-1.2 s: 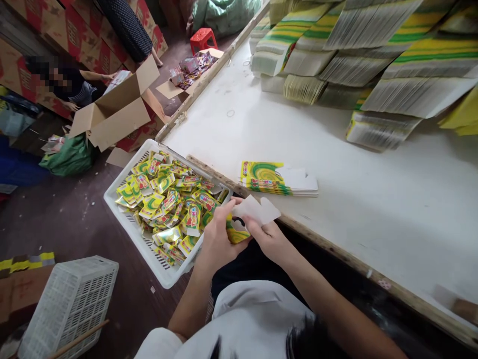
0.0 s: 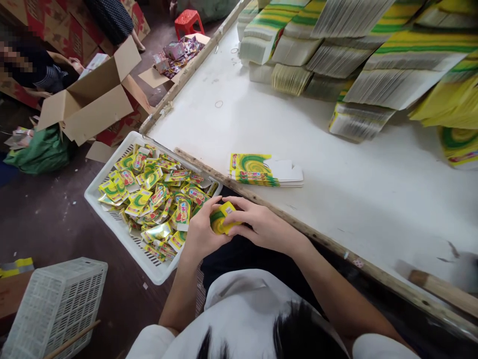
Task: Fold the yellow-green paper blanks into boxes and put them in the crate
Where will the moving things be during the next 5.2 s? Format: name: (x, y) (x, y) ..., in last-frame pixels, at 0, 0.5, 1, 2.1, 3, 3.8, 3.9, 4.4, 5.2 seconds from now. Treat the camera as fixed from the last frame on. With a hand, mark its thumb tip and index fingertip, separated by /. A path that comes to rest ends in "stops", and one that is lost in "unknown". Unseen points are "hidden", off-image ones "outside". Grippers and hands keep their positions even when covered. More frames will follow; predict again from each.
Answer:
yellow-green paper box: (222, 217) (169, 204) stops
yellow-green paper box: (258, 168) (253, 168) (253, 174) (200, 209) (206, 200) (224, 219) (225, 220) (215, 215) (220, 212)
left hand: (232, 230)/(222, 197) (192, 205)/(161, 189) (237, 216)/(227, 194) (185, 206)/(203, 201) unknown
right hand: (228, 228)/(221, 229) (261, 176)/(262, 163) (264, 183)/(272, 173) (210, 236)/(211, 211) (234, 203)/(216, 204) (227, 224)/(212, 200) (230, 216)/(213, 197) (222, 226)/(212, 192) (231, 222)/(218, 217)

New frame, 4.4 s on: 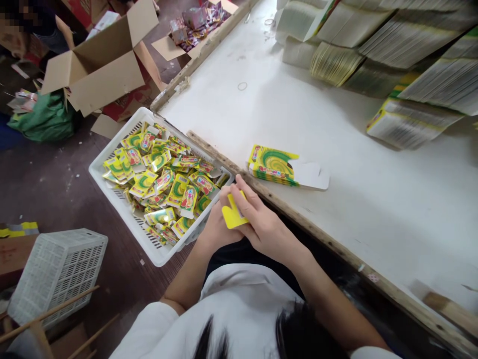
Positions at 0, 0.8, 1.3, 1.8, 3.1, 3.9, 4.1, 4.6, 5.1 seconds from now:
yellow-green paper box: (235, 210) (238, 204) (243, 207) (244, 203) (161, 181) stops
yellow-green paper box: (282, 167) (282, 167) (282, 167) (282, 167) (279, 163) (222, 199) (214, 204) (213, 207) (219, 199)
left hand: (250, 218)/(247, 193) (252, 218)/(237, 188) (255, 220)/(244, 188) (246, 215)/(240, 194) (252, 211)/(248, 193) (209, 198)/(228, 187) (196, 195)/(212, 192) (197, 199)/(209, 195) (206, 208)/(227, 191)
right hand: (235, 220)/(232, 184) (244, 216)/(230, 210) (245, 218)/(237, 213) (242, 213)/(242, 199) (284, 178)/(288, 167) (241, 210)/(241, 199) (234, 216)/(233, 206) (222, 224)/(223, 211) (227, 217)/(229, 200)

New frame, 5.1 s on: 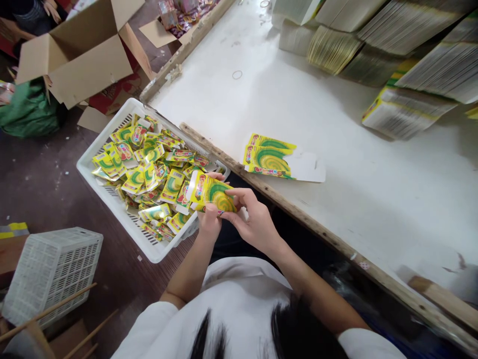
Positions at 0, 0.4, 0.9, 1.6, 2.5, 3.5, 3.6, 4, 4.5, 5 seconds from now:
yellow-green paper box: (214, 194) (206, 200) (200, 197) (212, 190) (221, 198) (226, 213) (221, 218) (240, 212) (244, 214) (246, 206)
left hand: (201, 203)/(222, 185) (200, 194)/(209, 192) (181, 203)/(204, 186) (201, 185)/(205, 185) (200, 184)/(207, 188) (227, 265)/(199, 224) (245, 243)/(217, 198) (241, 221)/(238, 189) (243, 221)/(247, 198) (244, 217)/(239, 189)
right hand: (223, 212)/(225, 195) (221, 216)/(215, 204) (219, 216)/(205, 204) (225, 208)/(224, 213) (233, 206)/(232, 215) (249, 204)/(233, 205) (237, 215)/(222, 221) (252, 205)/(243, 177) (244, 202)/(228, 188) (253, 203)/(237, 181)

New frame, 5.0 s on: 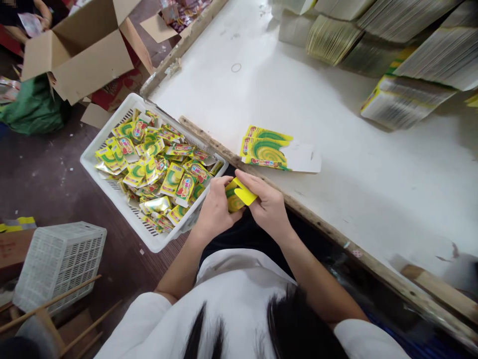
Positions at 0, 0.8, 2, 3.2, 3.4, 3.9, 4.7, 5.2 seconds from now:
right hand: (247, 192)/(231, 171) (236, 205)/(222, 192) (237, 201)/(227, 197) (236, 200)/(227, 193) (236, 200)/(227, 194) (235, 200)/(227, 193) (240, 205)/(233, 201) (239, 204)/(230, 197)

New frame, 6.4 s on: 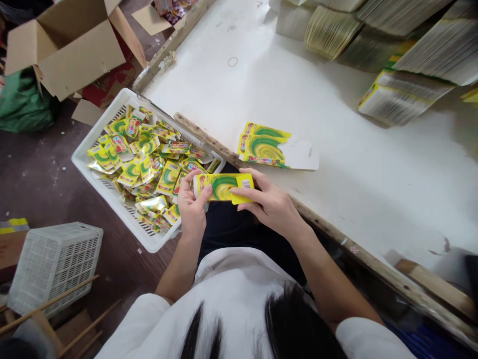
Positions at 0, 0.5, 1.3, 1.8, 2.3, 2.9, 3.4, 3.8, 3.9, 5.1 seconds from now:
yellow-green paper box: (224, 187) (229, 186) (136, 187) stops
yellow-green paper box: (271, 152) (271, 152) (266, 149) (195, 179) (216, 174) (229, 177) (246, 202) (231, 197) (232, 194) (196, 174)
left hand: (212, 183)/(199, 173) (217, 187)/(206, 177) (214, 179)/(207, 170) (171, 172)/(204, 171) (213, 180)/(214, 181) (150, 198)/(147, 161) (247, 214)/(244, 182) (244, 209)/(233, 178) (244, 208)/(228, 172) (206, 187)/(187, 164)
right hand: (239, 203)/(231, 193) (234, 199)/(238, 162) (278, 161)/(282, 155) (212, 210)/(220, 207) (224, 195)/(232, 196) (255, 178)/(243, 179) (239, 195)/(230, 170) (232, 202)/(224, 174) (239, 194)/(224, 177) (242, 180)/(252, 143)

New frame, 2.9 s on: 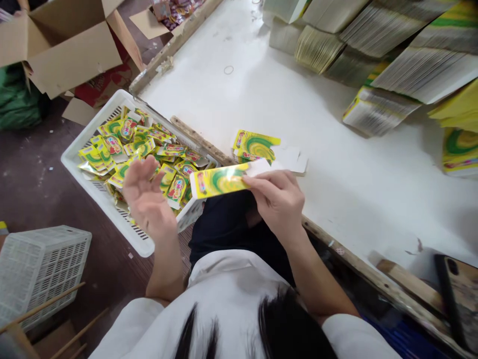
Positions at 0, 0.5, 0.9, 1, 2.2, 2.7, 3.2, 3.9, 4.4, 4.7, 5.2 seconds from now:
yellow-green paper box: (226, 181) (241, 205) (227, 201) (228, 197) (193, 177) (144, 165) stops
yellow-green paper box: (264, 149) (264, 149) (264, 149) (264, 149) (264, 149) (255, 153) (192, 192) (217, 192) (231, 202) (227, 198) (221, 196)
left hand: (147, 201)/(145, 164) (241, 217)/(239, 186) (239, 212)/(228, 182) (239, 211)/(224, 176) (202, 190)/(183, 167) (232, 202)/(220, 174) (177, 186)/(201, 184) (233, 217)/(212, 172) (241, 211)/(228, 182) (235, 210)/(231, 189) (223, 206)/(218, 185)
right hand: (249, 183)/(238, 183) (234, 198)/(226, 174) (227, 205)/(220, 178) (234, 198)/(220, 180) (237, 184)/(248, 148) (261, 169)/(269, 160) (206, 218)/(214, 204) (230, 201)/(215, 207) (227, 189)/(218, 178) (218, 209)/(217, 175) (232, 202)/(220, 194)

